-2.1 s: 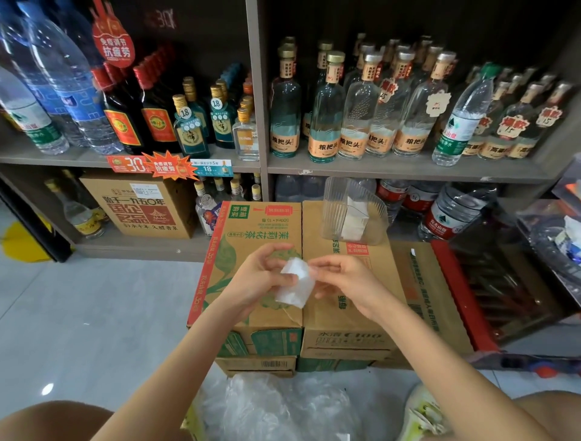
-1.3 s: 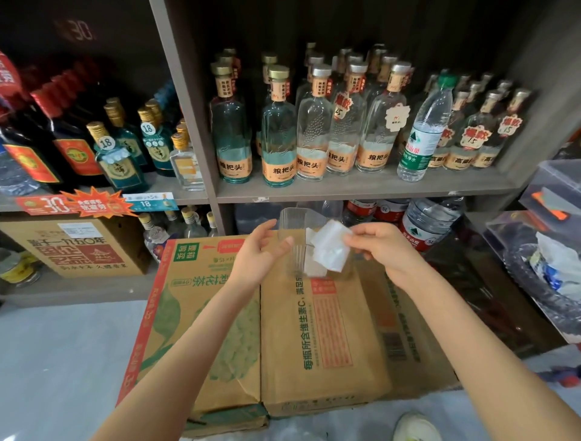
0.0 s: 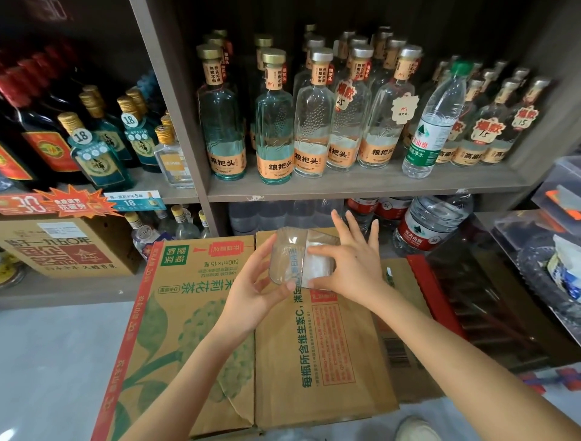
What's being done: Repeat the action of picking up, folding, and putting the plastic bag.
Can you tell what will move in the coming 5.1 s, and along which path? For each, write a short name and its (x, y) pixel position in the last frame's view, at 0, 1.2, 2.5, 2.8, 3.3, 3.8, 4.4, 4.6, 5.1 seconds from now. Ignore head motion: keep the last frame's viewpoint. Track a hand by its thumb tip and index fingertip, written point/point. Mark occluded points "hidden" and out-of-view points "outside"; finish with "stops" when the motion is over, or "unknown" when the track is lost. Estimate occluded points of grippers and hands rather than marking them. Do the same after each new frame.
folded white plastic bag: (317, 266) (315, 284) stops
translucent plastic bag with handles: hidden hidden outside outside outside (240, 400) outside outside outside
left hand: (301, 284)/(282, 234) (268, 283)/(251, 248) (173, 379)/(167, 350) (194, 424)/(204, 380) outside/(160, 387) (217, 422)/(171, 369) (176, 424)/(172, 392) (188, 421)/(193, 406) outside/(193, 398)
right hand: (304, 278)/(305, 245) (338, 339)/(338, 325) outside outside (302, 397)/(288, 390) (294, 348)/(288, 337) (269, 393)/(288, 312) outside/(184, 412) (233, 440)/(220, 426)

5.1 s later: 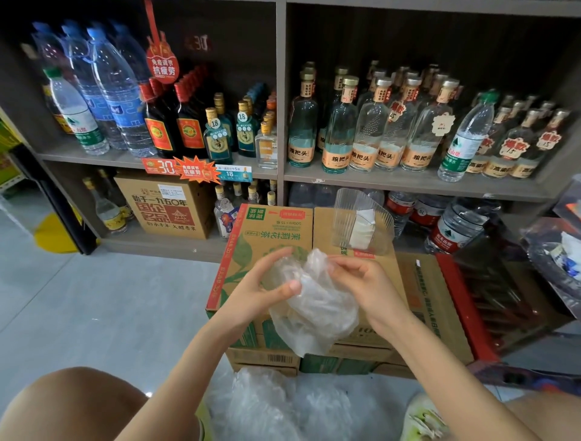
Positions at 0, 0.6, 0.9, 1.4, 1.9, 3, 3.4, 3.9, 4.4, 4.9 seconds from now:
translucent plastic bag with handles: (313, 305) (318, 288) (319, 301) (279, 284) (248, 278) (289, 254) (278, 264) (276, 262) (290, 262) (289, 282)
left hand: (305, 282)/(299, 250) (284, 282)/(279, 262) (320, 253)/(319, 258) (244, 228)/(252, 234) (195, 230)/(205, 232) (236, 251)/(240, 255) (244, 249)/(242, 253) (260, 261)/(251, 258) (238, 266)/(239, 263) (242, 298)/(242, 308)
right hand: (322, 265)/(315, 261) (362, 251)/(358, 261) (328, 260)/(328, 256) (322, 307)/(319, 295) (293, 300)/(291, 292) (305, 271)/(319, 237) (308, 277)/(309, 273) (302, 272)/(302, 264) (341, 264)/(340, 260) (355, 293)/(356, 297)

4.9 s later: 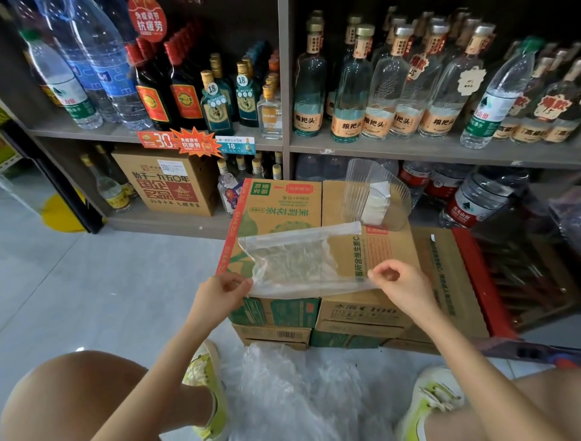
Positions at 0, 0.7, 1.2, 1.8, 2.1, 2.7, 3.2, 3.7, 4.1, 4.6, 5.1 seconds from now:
translucent plastic bag with handles: (298, 262) (282, 269) (280, 270) (294, 253) (297, 256) (285, 257) (283, 255) (282, 258) (293, 267) (290, 257) (297, 260)
left hand: (248, 279)/(248, 289) (246, 297)/(243, 303) (252, 253)/(254, 246) (272, 245)/(270, 227) (277, 266)/(267, 241) (269, 242)/(261, 222) (270, 242)/(261, 222) (258, 232)/(254, 221) (251, 277)/(261, 276) (256, 247)/(248, 238) (274, 251)/(275, 242)
right hand: (368, 273)/(369, 277) (252, 248)/(246, 238) (288, 242)/(285, 226) (308, 254)/(304, 238) (342, 283)/(336, 259) (286, 259)/(290, 237) (275, 244)/(278, 222) (299, 294)/(301, 272) (317, 287)/(313, 286) (314, 243)/(317, 253) (315, 246)/(316, 252)

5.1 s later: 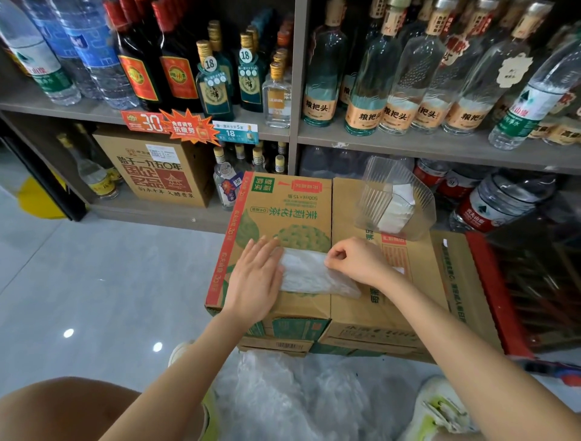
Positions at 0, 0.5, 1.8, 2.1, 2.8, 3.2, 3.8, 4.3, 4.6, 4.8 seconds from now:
translucent plastic bag with handles: (304, 272) (312, 273) (317, 281) (314, 276) (319, 275) (313, 274) (332, 276) (317, 296) (308, 290) (309, 286)
left hand: (279, 263)/(279, 250) (295, 269)/(286, 245) (285, 298)/(277, 287) (275, 268)/(274, 261) (296, 267)/(295, 249) (301, 272)/(295, 242) (303, 273)/(295, 242) (302, 276)/(292, 243) (320, 315)/(321, 302) (321, 297)/(320, 296)
right hand: (325, 256)/(325, 263) (321, 244)/(318, 229) (343, 294)/(335, 290) (346, 268)/(343, 266) (343, 260)/(343, 264) (320, 271)/(312, 250) (385, 282)/(386, 254) (334, 338)/(335, 309) (343, 322)/(338, 315) (342, 298)/(335, 290)

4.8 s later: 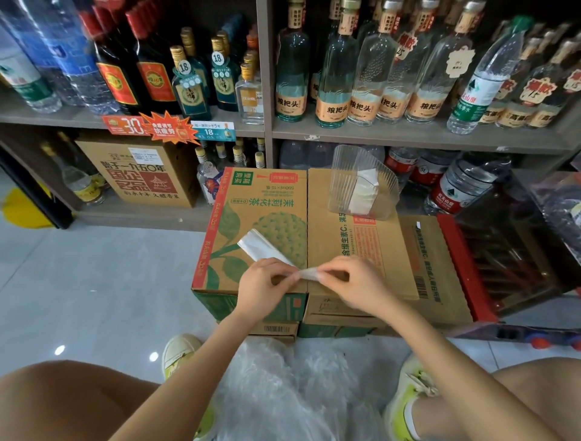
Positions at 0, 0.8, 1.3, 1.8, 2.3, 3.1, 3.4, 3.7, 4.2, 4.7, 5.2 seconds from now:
translucent plastic bag with handles: (286, 264) (288, 253) (275, 258) (285, 266) (284, 266) (288, 269) (285, 265) (288, 276) (272, 264) (270, 262) (262, 263)
left hand: (298, 273)/(297, 273) (280, 257)/(281, 251) (261, 228)/(248, 220) (275, 260)/(279, 242) (276, 261)/(277, 240) (286, 265)/(285, 243) (272, 257)/(270, 234) (277, 264)/(279, 240) (274, 278)/(278, 259) (259, 273)/(260, 250) (245, 262)/(249, 250)
right hand: (315, 271)/(310, 266) (297, 255)/(293, 257) (286, 263)/(291, 275) (295, 261)/(297, 271) (295, 272)/(293, 265) (295, 287)/(298, 269) (293, 293)/(293, 258) (299, 298)/(296, 287) (285, 267)/(286, 268) (260, 253)/(263, 250) (250, 250)/(256, 250)

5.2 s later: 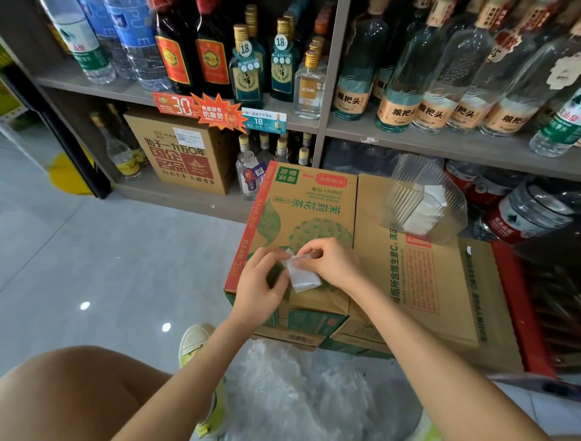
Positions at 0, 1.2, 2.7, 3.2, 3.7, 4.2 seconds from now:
translucent plastic bag with handles: (301, 273) (309, 273) (306, 268) (330, 270) (372, 259) (415, 234)
left hand: (285, 270)/(289, 257) (292, 289)/(311, 282) (288, 269)/(292, 257) (326, 260)/(327, 262) (367, 243)/(365, 245) (406, 216)/(403, 217)
right hand: (289, 257)/(295, 257) (301, 255)/(311, 258) (319, 272)/(324, 274) (341, 287)/(346, 275) (383, 262)/(379, 235) (423, 241)/(418, 247)

